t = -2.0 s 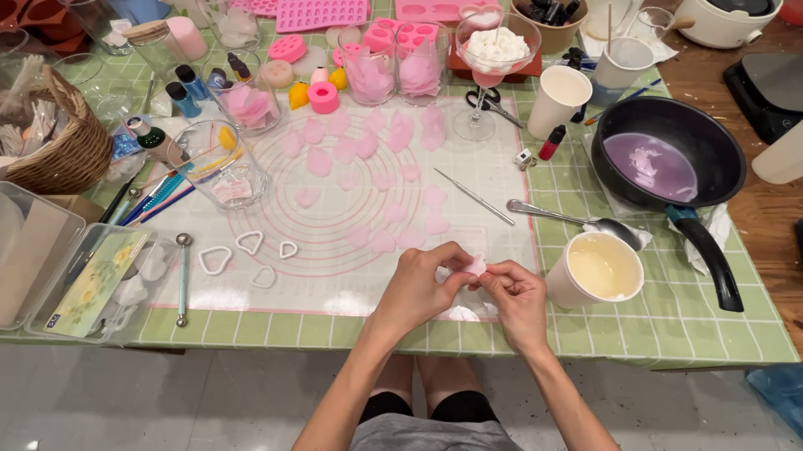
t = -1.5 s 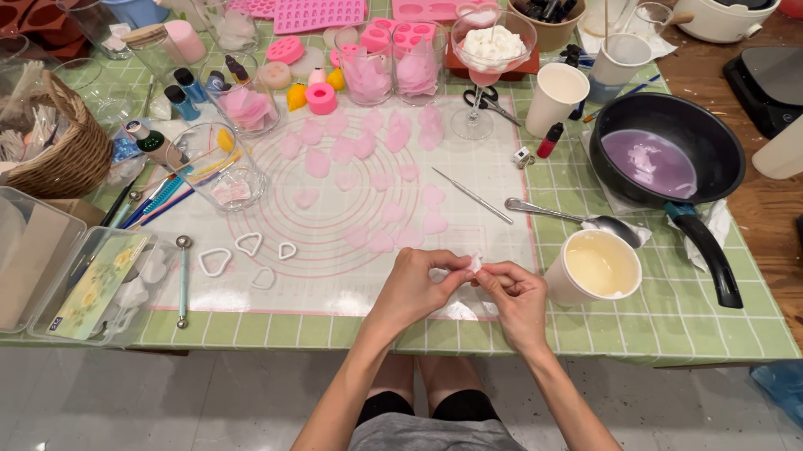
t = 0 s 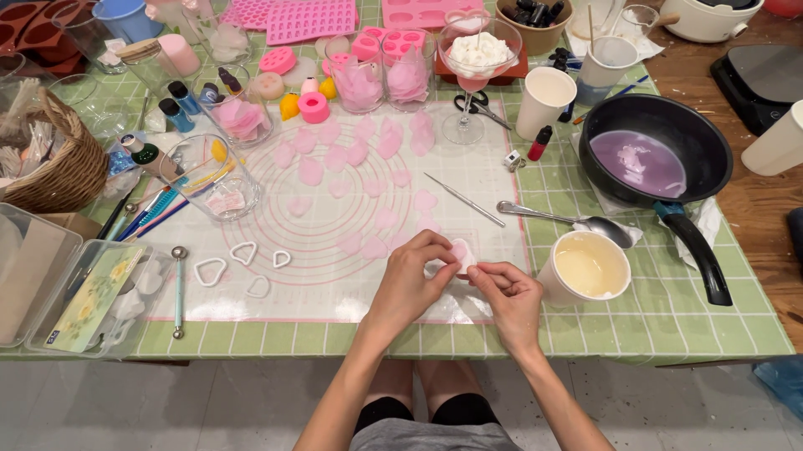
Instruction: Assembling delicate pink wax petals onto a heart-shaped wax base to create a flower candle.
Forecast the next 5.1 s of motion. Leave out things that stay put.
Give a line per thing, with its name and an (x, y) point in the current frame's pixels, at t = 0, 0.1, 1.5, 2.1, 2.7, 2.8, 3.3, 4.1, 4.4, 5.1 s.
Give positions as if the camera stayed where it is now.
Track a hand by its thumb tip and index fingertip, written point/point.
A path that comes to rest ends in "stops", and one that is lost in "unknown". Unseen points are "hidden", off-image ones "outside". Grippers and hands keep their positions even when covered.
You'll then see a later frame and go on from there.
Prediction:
thin pink wax petal: (462, 254) (461, 254) hidden hidden (403, 257) (406, 257) (410, 258) (416, 259) (418, 259) (451, 262)
left hand: (455, 267)/(454, 260) (453, 265)/(450, 259) (311, 271)/(314, 251) (339, 260)/(328, 245) (387, 262)/(373, 243) (391, 261)/(379, 243) (399, 264)/(386, 244) (410, 262)/(405, 250) (410, 258)/(414, 258) (413, 266)/(415, 246)
right hand: (475, 275)/(474, 265) (476, 275)/(475, 265) (474, 266)/(476, 252) (382, 279)/(374, 263) (424, 262)/(414, 256) (420, 267)/(414, 261) (419, 274)/(413, 269) (427, 269)/(418, 266) (424, 272)/(416, 265) (449, 264)/(438, 254)

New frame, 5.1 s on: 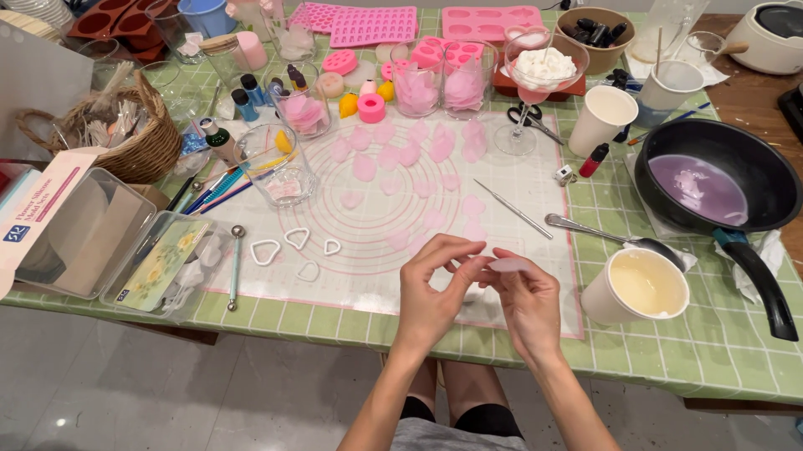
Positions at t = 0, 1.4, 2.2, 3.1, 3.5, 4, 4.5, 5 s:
thin pink wax petal: (507, 264) (516, 262) (504, 257) (496, 253) (491, 255) (479, 254) (377, 211) (382, 209)
left hand: (481, 261)/(484, 242) (516, 257)/(516, 253) (492, 257)/(492, 255) (491, 261)/(486, 256) (480, 256)/(481, 253) (465, 249)/(466, 247) (367, 204)/(368, 206) (373, 204)/(369, 200)
right hand: (505, 266)/(494, 256) (527, 267)/(527, 249) (505, 267)/(500, 255) (503, 265)/(498, 254) (501, 263)/(499, 248) (487, 266)/(489, 246) (538, 278)/(536, 262) (541, 276)/(536, 262)

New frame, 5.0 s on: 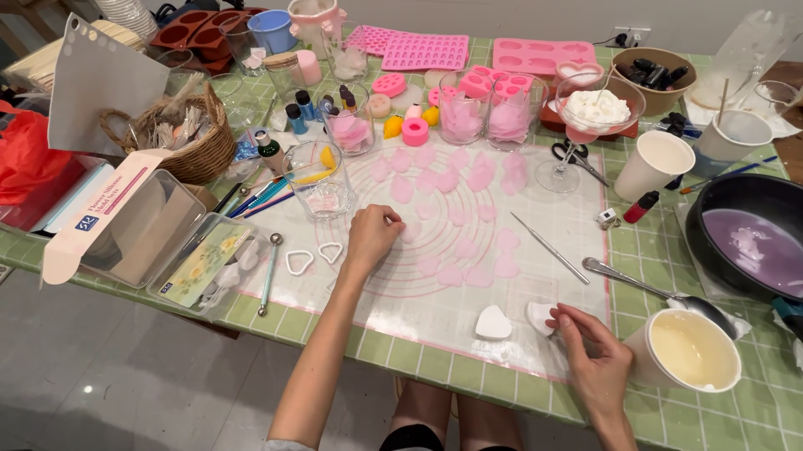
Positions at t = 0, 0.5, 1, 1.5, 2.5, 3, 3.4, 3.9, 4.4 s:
thin pink wax petal: (467, 248) (467, 248) (467, 248) hidden hidden (474, 251) (562, 315) (559, 333) (562, 334)
white petal mold bottom half: (541, 317) (541, 317) (541, 317) (541, 317) (541, 317) (541, 317) (536, 330) (544, 339) (548, 340)
left hand: (401, 226)/(398, 222) (424, 243)/(430, 238) (455, 239)/(466, 235) (457, 238)/(464, 232) (454, 243)/(464, 229) (464, 239)/(460, 237) (544, 304)/(546, 290) (538, 321)/(543, 315) (534, 320)/(545, 312)
right hand: (564, 321)/(561, 306) (568, 319)/(564, 305) (565, 320)/(561, 308) (563, 320)/(561, 307) (565, 321)/(564, 307) (544, 341)/(566, 291) (530, 352)/(564, 300) (536, 353)/(565, 300) (538, 352)/(562, 302)

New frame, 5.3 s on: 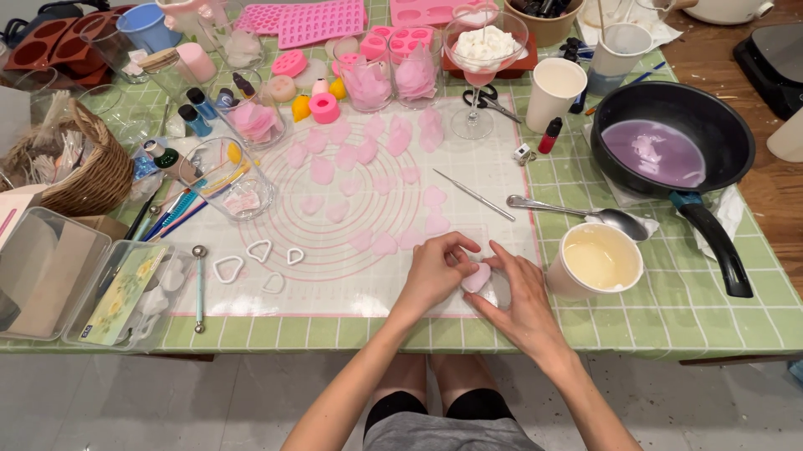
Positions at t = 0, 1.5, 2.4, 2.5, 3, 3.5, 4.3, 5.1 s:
white petal mold top half: hidden hidden (476, 273) (474, 273) (472, 268) (476, 267) (459, 279) (461, 284)
white petal mold bottom half: (478, 284) (474, 284) (475, 282) (475, 282) (476, 280) (477, 281) (459, 288) (461, 292)
left hand: (479, 268)/(481, 254) (464, 260)/(464, 250) (481, 296)/(471, 260) (479, 294)/(471, 261) (484, 282)/(469, 251) (484, 281)/(467, 267) (463, 300)/(460, 273) (451, 299)/(456, 282)
right hand: (471, 300)/(492, 242) (472, 301)/(482, 278) (480, 302)/(494, 252) (480, 304)/(487, 260) (500, 296)/(485, 260) (486, 276)/(488, 262) (465, 304)/(463, 271) (472, 302)/(461, 283)

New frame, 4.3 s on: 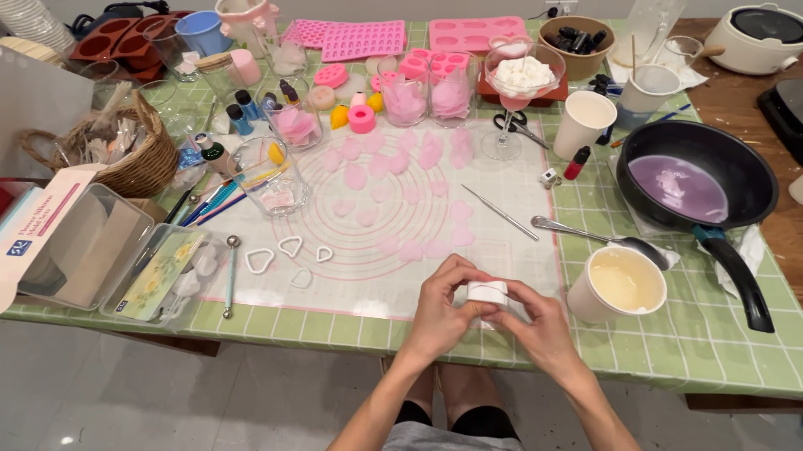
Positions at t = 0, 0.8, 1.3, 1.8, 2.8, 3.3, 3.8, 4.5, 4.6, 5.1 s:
white petal mold top half: (487, 289) (488, 295) (493, 295) (492, 295) (486, 273) (499, 280) (505, 289) (500, 290) (499, 291) (507, 287)
white petal mold bottom half: (487, 298) (488, 302) (490, 302) (492, 303) (487, 282) (498, 289) (504, 298) (501, 297) (500, 299) (507, 296)
left hand: (493, 309)/(492, 282) (482, 305)/(489, 289) (498, 305)/(497, 288) (490, 305)/(492, 289) (495, 294)/(494, 271) (506, 298)/(501, 282) (483, 300)/(502, 281) (498, 307)/(498, 285) (489, 303)/(496, 284) (503, 304)/(500, 280)
right hand: (491, 315)/(491, 283) (497, 313)/(488, 294) (503, 310)/(501, 303) (493, 310)/(493, 293) (504, 304)/(515, 259) (510, 296)/(509, 272) (495, 312)/(516, 263) (504, 300)/(500, 269) (502, 316)/(505, 268) (511, 299)/(509, 272)

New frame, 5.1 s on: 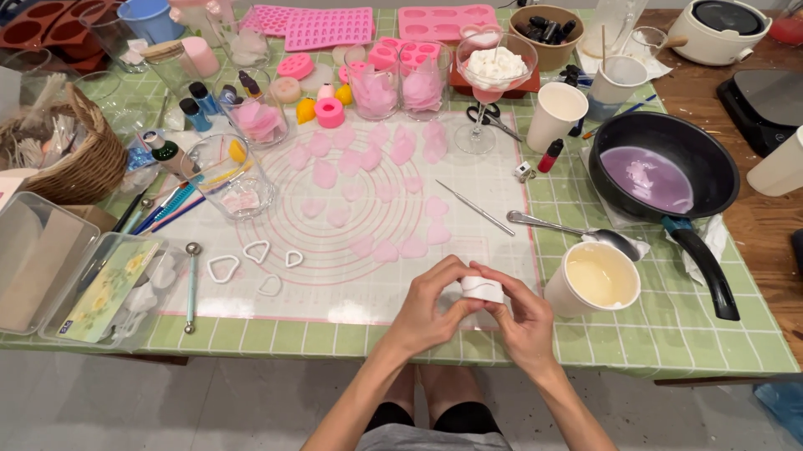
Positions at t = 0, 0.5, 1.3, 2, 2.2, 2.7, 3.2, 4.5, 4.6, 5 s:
white petal mold bottom half: (482, 296) (473, 295) (483, 285) (489, 280) (489, 282) (488, 282) (485, 285) (490, 292) stops
left hand: (478, 306)/(474, 281) (469, 294)/(466, 286) (479, 299)/(477, 263) (453, 313)/(455, 276) (482, 315)/(493, 291) (477, 295)/(462, 258) (480, 297)/(468, 250) (487, 313)/(478, 260) (495, 311)/(488, 257) (490, 313)/(497, 264)
right hand: (486, 298)/(483, 270) (474, 300)/(476, 272) (497, 284)/(478, 275) (511, 282)/(493, 267) (511, 286)/(495, 271) (510, 286)/(496, 270) (503, 292)/(494, 273) (513, 280)/(488, 279) stops

